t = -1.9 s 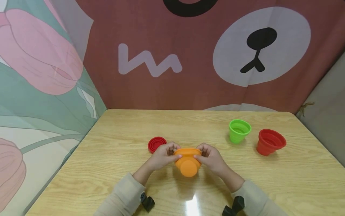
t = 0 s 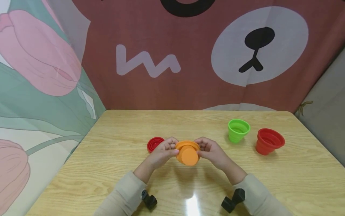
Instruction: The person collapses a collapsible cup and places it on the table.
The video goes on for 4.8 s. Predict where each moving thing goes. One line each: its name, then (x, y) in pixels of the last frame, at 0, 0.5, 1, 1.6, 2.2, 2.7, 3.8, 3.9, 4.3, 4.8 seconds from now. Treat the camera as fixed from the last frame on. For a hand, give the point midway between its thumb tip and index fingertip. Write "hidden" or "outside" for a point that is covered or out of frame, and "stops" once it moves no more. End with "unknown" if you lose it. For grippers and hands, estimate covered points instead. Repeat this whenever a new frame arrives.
orange collapsible cup: (188, 153) (187, 150) (188, 148) (187, 151) (186, 145) (187, 145) (186, 144) (187, 146) (188, 150) (189, 154)
left hand: (180, 149) (180, 146) (180, 145) (184, 143) (181, 138) (180, 139) (179, 138) (181, 139) (185, 143) (187, 148)
right hand: (195, 148) (195, 150) (197, 148) (194, 146) (196, 145) (197, 145) (198, 140) (197, 140) (194, 146) (193, 151)

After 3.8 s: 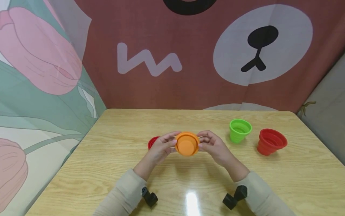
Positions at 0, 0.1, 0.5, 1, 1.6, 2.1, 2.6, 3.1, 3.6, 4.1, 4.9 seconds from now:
orange collapsible cup: (187, 144) (188, 146) (189, 150) (189, 154) (190, 153) (190, 150) (189, 149) (189, 150) (189, 146) stops
left hand: (180, 138) (182, 139) (185, 143) (188, 148) (188, 148) (185, 146) (185, 145) (185, 146) (183, 141) stops
right hand: (199, 140) (199, 141) (195, 146) (194, 151) (194, 150) (197, 147) (195, 148) (195, 147) (199, 146) stops

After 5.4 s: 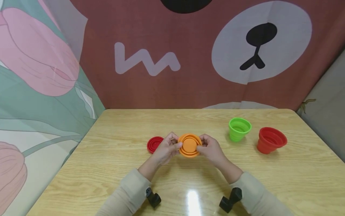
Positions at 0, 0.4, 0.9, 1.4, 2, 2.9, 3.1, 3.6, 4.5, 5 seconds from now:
orange collapsible cup: (190, 146) (189, 145) (187, 144) (188, 145) (189, 146) (188, 148) (188, 147) (188, 146) (184, 145) (182, 144)
right hand: (198, 145) (198, 144) (197, 143) (198, 143) (198, 146) (199, 150) (199, 149) (199, 146) (220, 138) (239, 137)

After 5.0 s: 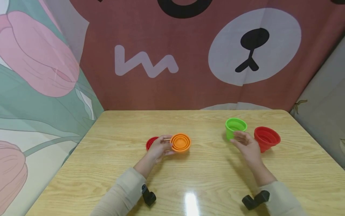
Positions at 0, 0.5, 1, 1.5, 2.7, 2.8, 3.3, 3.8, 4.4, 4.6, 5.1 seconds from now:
orange collapsible cup: (181, 143) (179, 143) (180, 144) (183, 144) (187, 147) stops
green collapsible cup: (235, 128) (235, 128) (235, 128) (235, 128) (219, 135) (217, 136) (206, 141) (199, 148) (196, 156) stops
left hand: (174, 141) (173, 142) (173, 142) (175, 143) (170, 138) (170, 137) (176, 135) (184, 138) (189, 144) (189, 146) (188, 148)
right hand: (235, 136) (242, 135) (241, 131) (240, 130) (227, 135) (225, 136) (217, 139) (211, 144) (207, 147) (206, 147) (204, 150)

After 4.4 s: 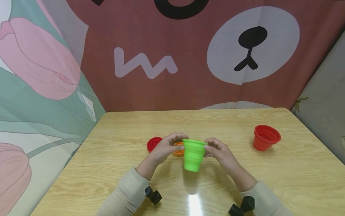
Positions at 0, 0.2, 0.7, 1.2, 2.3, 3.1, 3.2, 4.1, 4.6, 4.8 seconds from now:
green collapsible cup: (194, 155) (194, 155) (193, 156) (193, 160) (191, 158) (191, 153) (191, 153) (191, 156) (188, 152) (187, 152)
left hand: (188, 143) (189, 145) (187, 147) (188, 150) (186, 152) (186, 148) (186, 148) (188, 149) (184, 145) (182, 144)
right hand: (206, 146) (205, 147) (203, 149) (202, 154) (201, 154) (199, 152) (199, 152) (198, 152) (199, 154) (198, 155)

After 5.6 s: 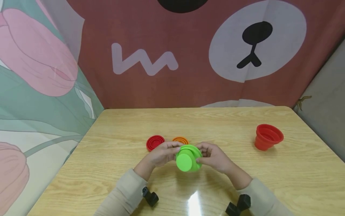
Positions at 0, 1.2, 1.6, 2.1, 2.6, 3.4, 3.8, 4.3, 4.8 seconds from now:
green collapsible cup: (189, 158) (188, 148) (189, 148) (190, 148) (190, 147) (190, 155) (192, 159) stops
left hand: (184, 149) (182, 142) (182, 142) (183, 142) (184, 142) (188, 146) (191, 152) (191, 155) (189, 152)
right hand: (196, 155) (196, 150) (197, 149) (200, 148) (200, 148) (198, 154) (199, 157) (198, 158) (199, 153)

